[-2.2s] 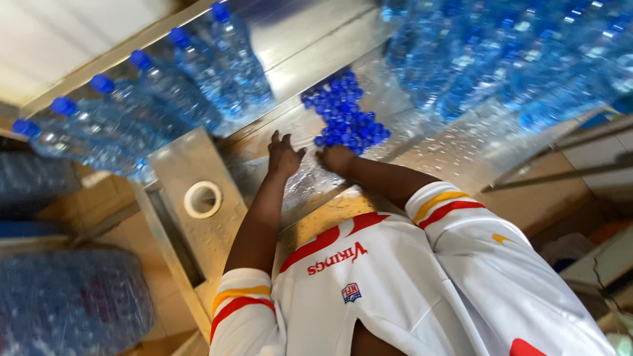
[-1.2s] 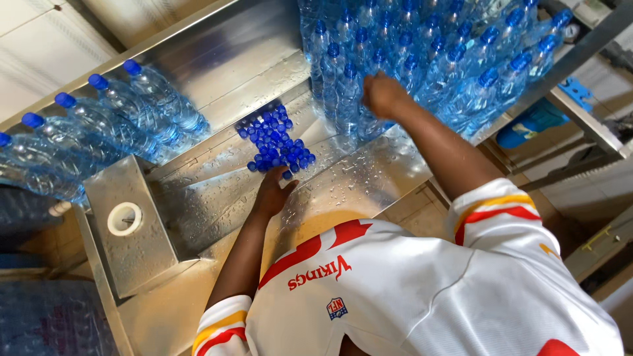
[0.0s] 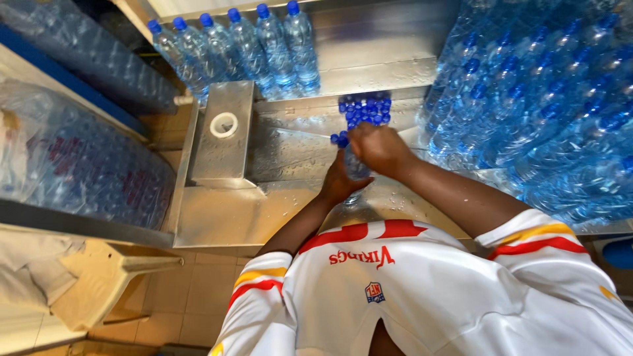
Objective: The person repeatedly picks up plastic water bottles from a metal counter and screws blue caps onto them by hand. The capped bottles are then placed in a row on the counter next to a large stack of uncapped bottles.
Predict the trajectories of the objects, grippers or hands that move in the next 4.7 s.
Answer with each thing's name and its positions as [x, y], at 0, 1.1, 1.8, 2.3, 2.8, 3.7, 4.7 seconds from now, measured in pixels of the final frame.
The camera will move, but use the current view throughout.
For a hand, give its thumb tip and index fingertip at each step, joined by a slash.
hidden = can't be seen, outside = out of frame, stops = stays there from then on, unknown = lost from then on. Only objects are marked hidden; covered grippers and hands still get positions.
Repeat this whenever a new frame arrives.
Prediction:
clear water bottle with blue cap: [356, 163] [293, 143] [250, 141] [206, 118] [186, 105] [186, 92] [186, 92]
clear water bottle with blue cap: hidden hidden hidden hidden hidden [454, 117] [336, 141]
left hand: [382, 183]/[357, 150] [252, 151]/[246, 145] [209, 154]/[216, 156] [204, 155]/[172, 140] [211, 102]/[180, 98] [208, 113]/[184, 103] [299, 140]/[293, 132]
right hand: [343, 144]/[348, 140] [337, 112]/[336, 112] [298, 106]/[294, 109] [236, 73]/[247, 85] [239, 96]/[237, 76] [463, 79]/[481, 69] [387, 108]/[380, 116]

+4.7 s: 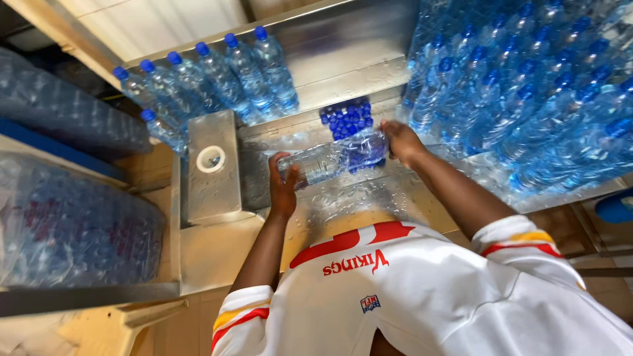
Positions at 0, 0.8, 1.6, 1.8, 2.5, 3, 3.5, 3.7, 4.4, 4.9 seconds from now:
clear water bottle with blue cap: [334, 159] [275, 182] [229, 172] [237, 192] [163, 161] stops
clear water bottle with blue cap: hidden hidden hidden hidden hidden hidden [413, 97] [432, 96] [350, 156] [299, 158]
left hand: [297, 164]/[289, 157] [236, 195]/[226, 188] [192, 201]/[189, 197] [229, 236]/[207, 211] [191, 162]/[165, 159] [201, 154]/[172, 151] [193, 168]/[148, 170] [221, 170]/[194, 164] [295, 163]/[314, 167] [250, 171]/[252, 171]
right hand: [379, 118]/[373, 127] [312, 129]/[311, 131] [271, 125]/[263, 131] [269, 146]/[270, 158] [160, 152]/[156, 135] [321, 158]/[324, 147] [406, 70]/[416, 64] [428, 66]/[438, 55] [382, 129]/[373, 122] [349, 124]/[340, 118]

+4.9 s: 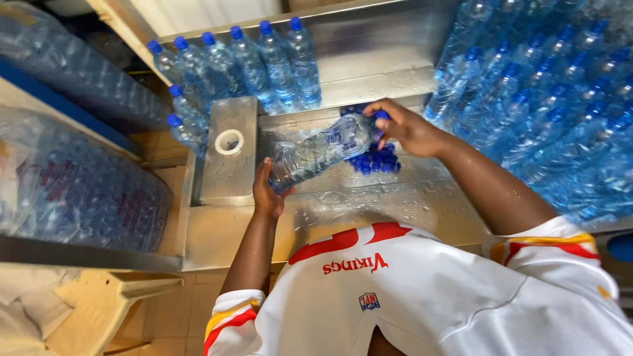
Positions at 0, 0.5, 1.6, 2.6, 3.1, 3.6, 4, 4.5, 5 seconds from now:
clear water bottle with blue cap: [322, 150] [286, 164] [250, 179] [174, 165] [190, 153] [181, 154] stops
clear water bottle with blue cap: hidden hidden hidden hidden hidden hidden [448, 80] [441, 95] [362, 143]
left hand: [272, 157]/[273, 157] [234, 178]/[238, 177] [201, 183]/[223, 192] [210, 166]/[182, 157] [213, 157]/[193, 150] [203, 157]/[163, 161] [217, 170]/[175, 174] [261, 178]/[249, 177] [318, 164]/[342, 166]
right hand: [378, 123]/[369, 116] [339, 141]/[332, 122] [289, 152]/[295, 147] [153, 170]/[151, 152] [323, 121]/[322, 115] [355, 132]/[354, 123] [476, 53]/[481, 13] [430, 77]/[434, 69] [388, 101]/[388, 106]

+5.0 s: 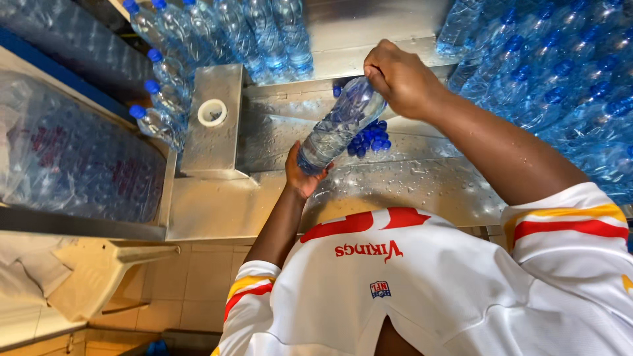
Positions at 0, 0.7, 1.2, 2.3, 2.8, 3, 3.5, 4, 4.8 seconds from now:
clear water bottle with blue cap: [341, 121] [312, 129] [290, 139] [152, 158] [185, 152] [176, 160] [151, 155] stops
left hand: [299, 141]/[325, 144] [266, 145]/[253, 133] [239, 157]/[235, 151] [181, 176]/[145, 171] [195, 160]/[171, 149] [192, 171]/[182, 167] [209, 143]/[181, 130] [347, 147]/[346, 133] [368, 155]/[363, 146]
right hand: [368, 75]/[369, 81] [377, 86]/[364, 87] [327, 88]/[332, 91] [119, 150]/[129, 137] [178, 142]/[171, 118] [291, 131]/[296, 120] [366, 141]/[369, 134] [469, 129]/[483, 121] [520, 155]/[526, 156]

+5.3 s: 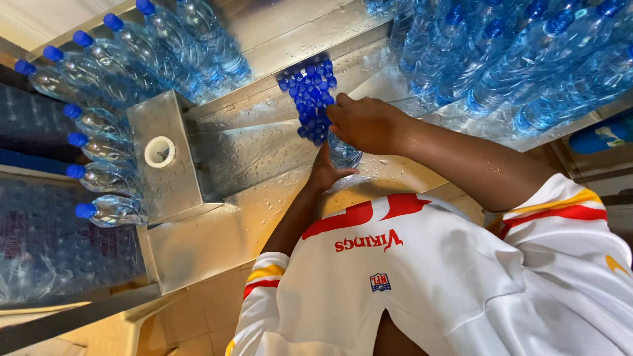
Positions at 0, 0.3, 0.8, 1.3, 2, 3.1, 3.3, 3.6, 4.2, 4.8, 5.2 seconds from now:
clear water bottle with blue cap: [344, 146] [340, 144] [340, 134] [293, 137] [220, 144] [68, 81] [66, 72] [74, 80] stops
clear water bottle with blue cap: hidden hidden hidden hidden hidden hidden hidden hidden [501, 71] [476, 97] [335, 123]
left hand: [370, 177]/[345, 127] [365, 172]/[338, 134] [285, 138]/[312, 138] [239, 158]/[249, 155] [204, 193]/[180, 170] [113, 63]/[31, 79] [115, 60]/[40, 81] [110, 67]/[27, 83] [201, 125]/[166, 119] [312, 133]/[315, 122] [267, 133]/[275, 121]
right hand: [337, 133]/[340, 128] [335, 134]/[330, 128] [382, 94]/[364, 88] [332, 93]/[345, 85] [269, 73]/[260, 84] [297, 132]/[307, 121] [344, 143]/[351, 129] [328, 151]/[324, 138] [522, 2]/outside [475, 82]/[477, 75] [390, 68]/[373, 64]

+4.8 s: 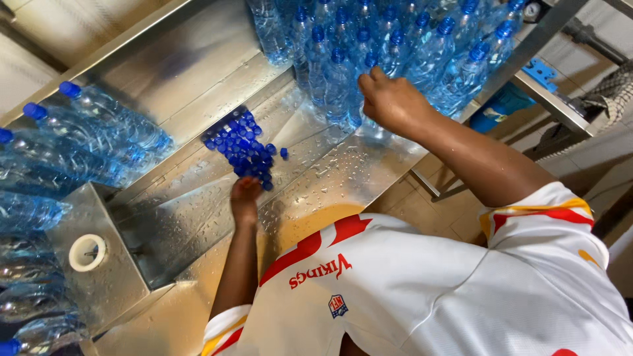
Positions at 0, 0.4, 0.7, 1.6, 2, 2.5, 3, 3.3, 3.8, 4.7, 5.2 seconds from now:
clear water bottle with blue cap: [376, 117] [262, 172] [222, 197] [148, 215] [118, 224] [75, 210] outside outside outside stops
clear water bottle with blue cap: hidden hidden hidden hidden hidden hidden hidden hidden hidden [363, 93] [288, 154]
left hand: [249, 182]/[249, 171] [199, 199]/[207, 183] [169, 225]/[181, 217] [119, 251]/[114, 245] [94, 266]/[76, 256] [125, 254]/[107, 259] [41, 215]/outside [54, 216]/outside [126, 202]/[78, 208] [247, 177]/[225, 176] [235, 174]/[270, 166]
right hand: [372, 103]/[372, 98] [296, 111]/[280, 111] [252, 123]/[235, 130] [161, 147]/[177, 146] [148, 145]/[147, 157] [68, 144]/[99, 148] outside [181, 186]/[191, 180] [251, 155]/[254, 156] [363, 72]/[356, 56] [312, 103]/[296, 99]

